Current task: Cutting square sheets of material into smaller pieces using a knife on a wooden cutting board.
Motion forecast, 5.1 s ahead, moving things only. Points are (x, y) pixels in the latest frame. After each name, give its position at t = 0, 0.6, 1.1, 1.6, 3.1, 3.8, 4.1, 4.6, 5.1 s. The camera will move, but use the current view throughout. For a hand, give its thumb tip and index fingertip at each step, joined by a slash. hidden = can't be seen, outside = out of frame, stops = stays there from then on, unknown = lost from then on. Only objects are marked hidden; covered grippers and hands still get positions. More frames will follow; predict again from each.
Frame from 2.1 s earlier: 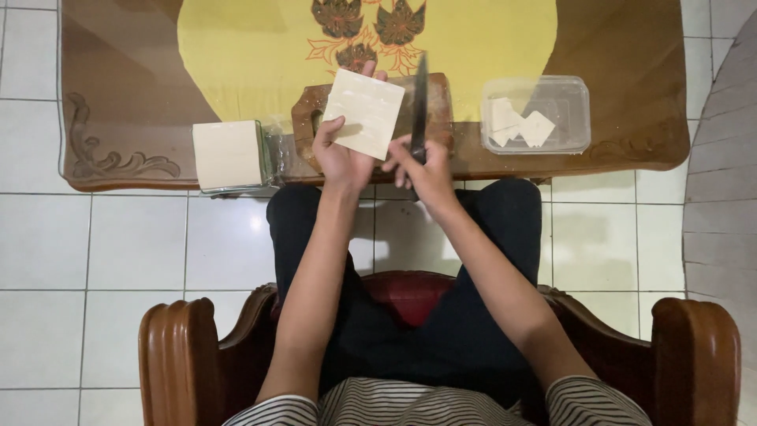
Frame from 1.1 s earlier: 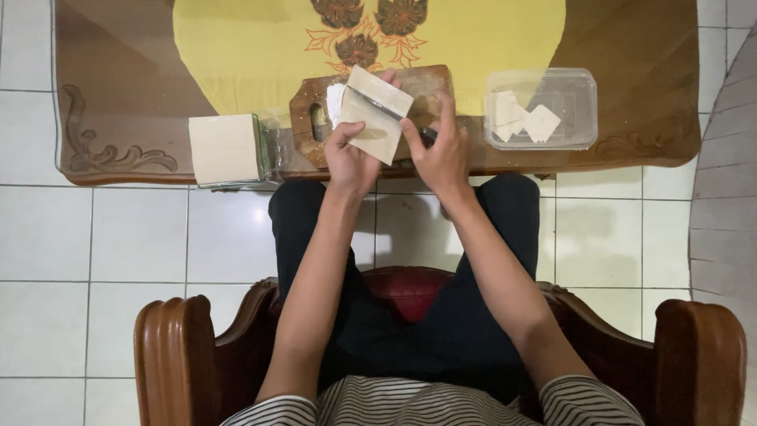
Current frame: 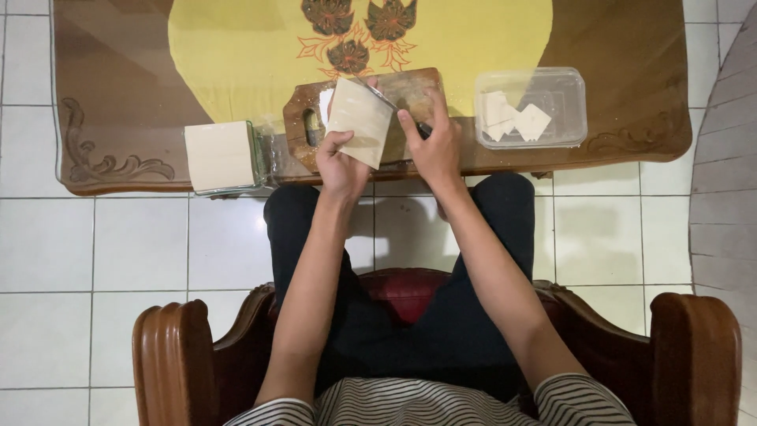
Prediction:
black-handled knife: (400, 112) (395, 114) (390, 115) (400, 109) (386, 121) (394, 114) (388, 121) (392, 115) (396, 106)
left hand: (348, 120)/(357, 85) (360, 121)/(368, 87) (368, 130)/(376, 100) (354, 126)/(361, 96) (353, 123)/(364, 84) (346, 125)/(350, 93) (359, 125)/(362, 95) (345, 117)/(353, 81) (336, 118)/(339, 80)
right hand: (400, 109)/(422, 88) (392, 110)/(412, 91) (387, 114)/(409, 92) (397, 106)/(416, 92) (380, 121)/(402, 98) (392, 114)/(427, 96) (381, 118)/(414, 100) (389, 111)/(416, 99) (399, 104)/(423, 96)

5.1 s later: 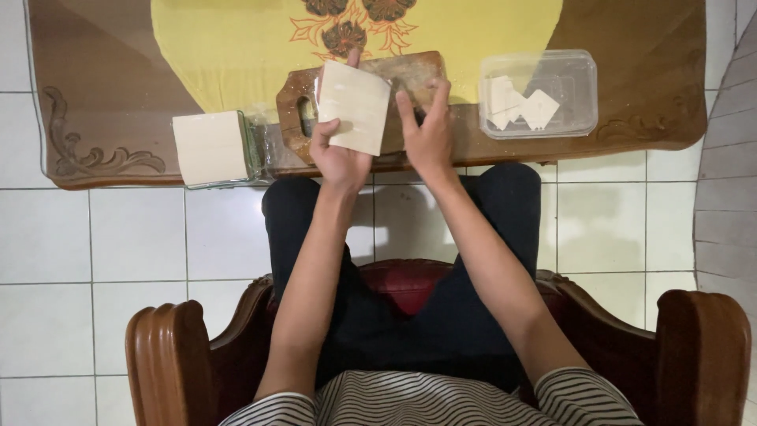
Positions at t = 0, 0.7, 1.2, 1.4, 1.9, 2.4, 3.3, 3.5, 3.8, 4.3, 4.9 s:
cream square sheet: (354, 108) (360, 111) (357, 110) (364, 112) (364, 119) (367, 124) stops
black-handled knife: (396, 95) (391, 103) (399, 99) (400, 104) (381, 116) (397, 105) (394, 110) (391, 111) (382, 118) (394, 107) (382, 117)
left hand: (332, 108)/(334, 67) (346, 120)/(358, 70) (342, 120)/(354, 90) (348, 118)/(364, 74) (346, 119)/(367, 76) (348, 125)/(371, 89) (347, 122)/(371, 93) (345, 123)/(367, 94) (345, 120)/(371, 93) stops
right hand: (399, 93)/(425, 82) (391, 102)/(415, 87) (399, 96)/(423, 84) (398, 103)/(422, 87) (383, 117)/(410, 86) (397, 102)/(422, 71) (389, 107)/(411, 91) (388, 108)/(410, 92) (374, 120)/(404, 96) (392, 108)/(415, 89) (377, 120)/(404, 101)

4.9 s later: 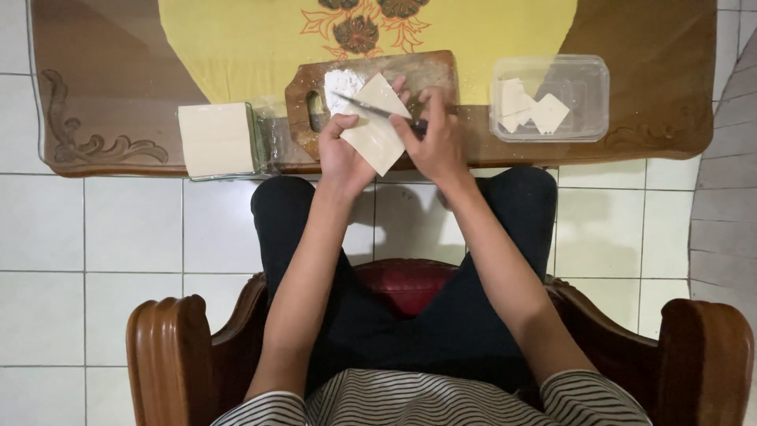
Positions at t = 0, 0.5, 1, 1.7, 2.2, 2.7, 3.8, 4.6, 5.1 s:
black-handled knife: (393, 116) (409, 103) (397, 111) (399, 108) (410, 101) (401, 104) (406, 103) (396, 111) (402, 103)
left hand: (359, 113)/(380, 86) (359, 111)/(380, 84) (362, 107)/(383, 78) (362, 108)/(382, 79) (356, 105)/(374, 78) (352, 109)/(365, 82) (353, 116)/(367, 93) (352, 113)/(367, 90) (353, 107)/(369, 80)
right hand: (388, 118)/(415, 101) (404, 99)/(432, 92) (395, 108)/(420, 100) (400, 106)/(423, 100) (410, 94)/(433, 89) (401, 103)/(424, 94) (405, 101)/(429, 94) (390, 114)/(420, 99) (396, 102)/(425, 94)

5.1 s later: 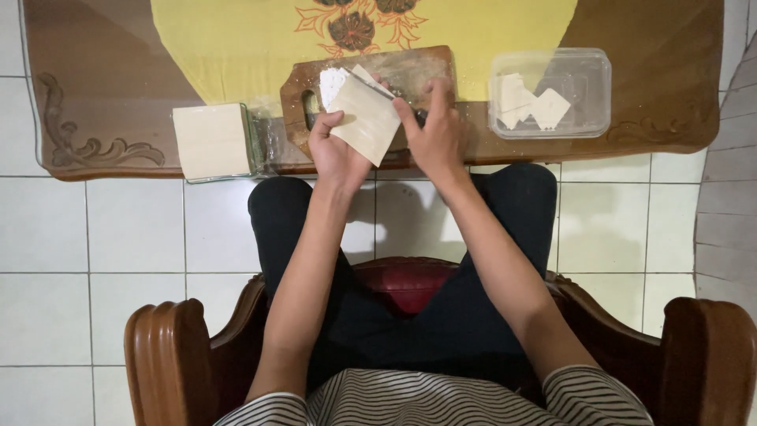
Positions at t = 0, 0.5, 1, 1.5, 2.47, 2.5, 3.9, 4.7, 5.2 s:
black-handled knife: (397, 101) (387, 118) (387, 103) (382, 110) (389, 109) (394, 102) (397, 106) (376, 123) (393, 106)
left hand: (347, 106)/(363, 78) (343, 101)/(358, 72) (338, 100)/(351, 68) (338, 99)/(350, 65) (339, 104)/(352, 66) (339, 105)/(352, 67) (338, 100)/(351, 56) (340, 101)/(357, 62) (332, 100)/(345, 59)
right hand: (391, 100)/(421, 91) (382, 113)/(412, 103) (383, 103)/(423, 85) (380, 111)/(418, 91) (382, 107)/(418, 91) (389, 99)/(424, 86) (397, 102)/(428, 85) (372, 125)/(402, 112) (388, 105)/(417, 98)

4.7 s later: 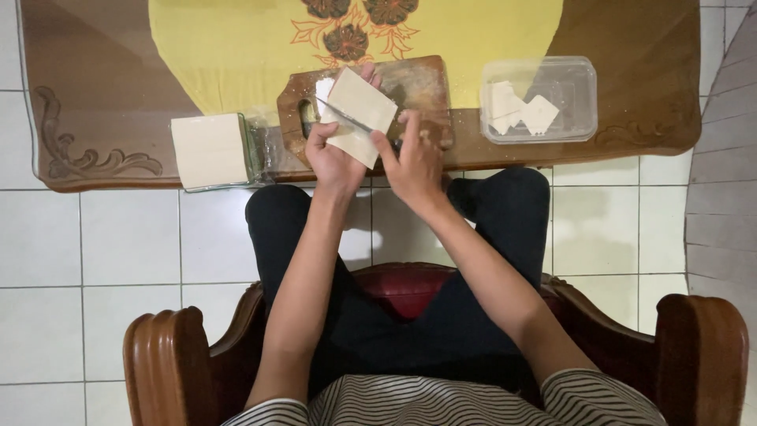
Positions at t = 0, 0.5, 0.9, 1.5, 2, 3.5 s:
black-handled knife: (373, 131) (388, 114) (391, 108) (394, 111) (407, 106) (395, 124)
left hand: (338, 110)/(353, 72) (330, 109)/(342, 69) (328, 112)/(338, 77) (329, 105)/(343, 69) (325, 107)/(336, 68) (348, 109)/(359, 76)
right hand: (368, 133)/(397, 120) (383, 113)/(411, 106) (387, 111)/(417, 103) (392, 113)/(421, 102) (406, 104)/(426, 100) (398, 117)/(418, 86)

